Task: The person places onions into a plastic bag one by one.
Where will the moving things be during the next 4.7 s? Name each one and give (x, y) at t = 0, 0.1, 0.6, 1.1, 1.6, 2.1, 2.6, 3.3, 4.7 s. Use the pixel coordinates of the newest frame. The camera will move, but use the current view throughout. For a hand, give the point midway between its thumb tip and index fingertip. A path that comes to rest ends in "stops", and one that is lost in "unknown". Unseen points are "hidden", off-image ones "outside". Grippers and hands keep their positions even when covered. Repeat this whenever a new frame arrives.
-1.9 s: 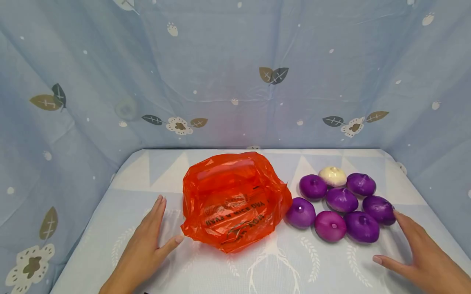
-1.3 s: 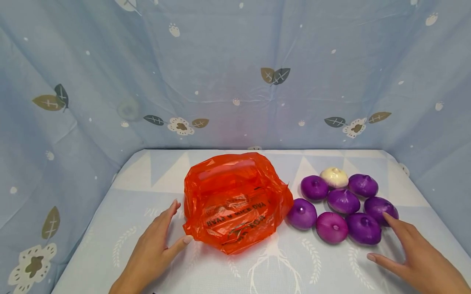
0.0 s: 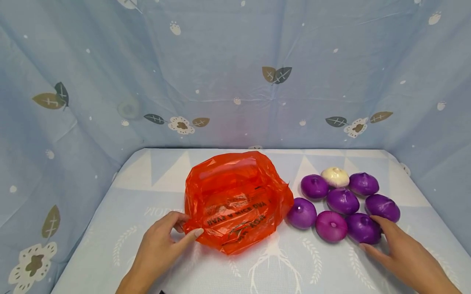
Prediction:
dark purple onion: (363, 229) (363, 229) (363, 231) (368, 227) (355, 222) (322, 218) (290, 217) (251, 227) (216, 194)
right hand: (365, 232) (365, 232) (361, 231) (365, 227) (352, 223) (318, 220) (287, 216) (248, 230) (213, 194)

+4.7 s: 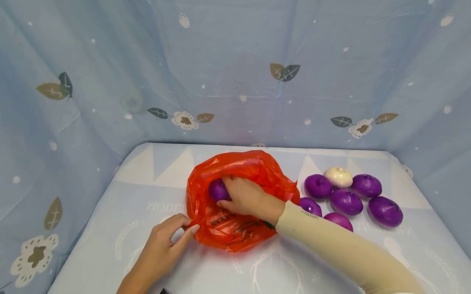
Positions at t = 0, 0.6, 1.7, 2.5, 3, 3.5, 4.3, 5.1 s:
dark purple onion: (220, 191) (213, 183) stops
right hand: (216, 191) (209, 182) (204, 182) (206, 185) (206, 187) (232, 205) (334, 211) (340, 224)

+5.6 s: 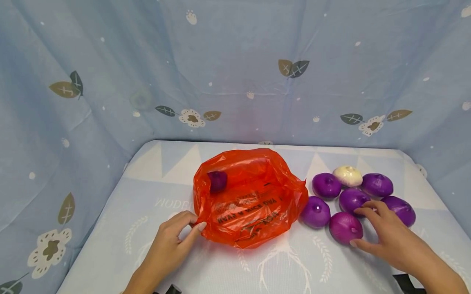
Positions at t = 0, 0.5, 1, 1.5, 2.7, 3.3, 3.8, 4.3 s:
magenta onion: (345, 228) (345, 228) (343, 227) (341, 227) (340, 226) (340, 225) (336, 223) (286, 283)
right hand: (351, 230) (349, 231) (345, 229) (338, 228) (337, 225) (335, 226) (331, 224) (319, 219)

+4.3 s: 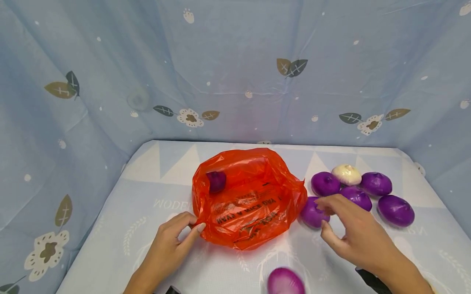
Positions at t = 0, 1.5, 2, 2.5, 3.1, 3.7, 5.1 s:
magenta onion: (286, 283) hidden hidden (218, 287) (238, 248) (245, 222) (243, 193)

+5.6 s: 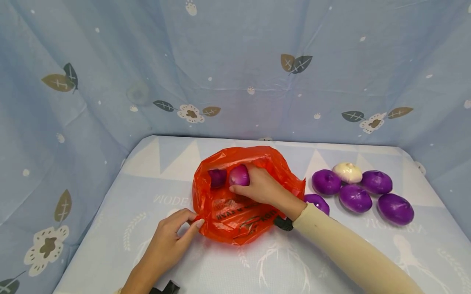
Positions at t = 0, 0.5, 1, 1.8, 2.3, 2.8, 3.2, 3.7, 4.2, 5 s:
magenta onion: (239, 177) (236, 168) stops
right hand: (229, 174) (230, 170) (230, 168) (230, 175) (233, 179) (238, 197) (264, 221) (311, 219) (315, 215) (313, 212)

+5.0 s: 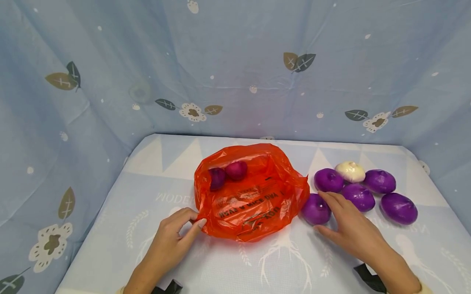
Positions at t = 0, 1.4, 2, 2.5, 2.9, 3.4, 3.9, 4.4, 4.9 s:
violet onion: (316, 209) (313, 208) (320, 203) (325, 199) (321, 199) (299, 205) (272, 207) (251, 207) (245, 179)
right hand: (315, 211) (311, 208) (317, 205) (323, 202) (320, 201) (299, 205) (276, 208) (251, 207) (246, 179)

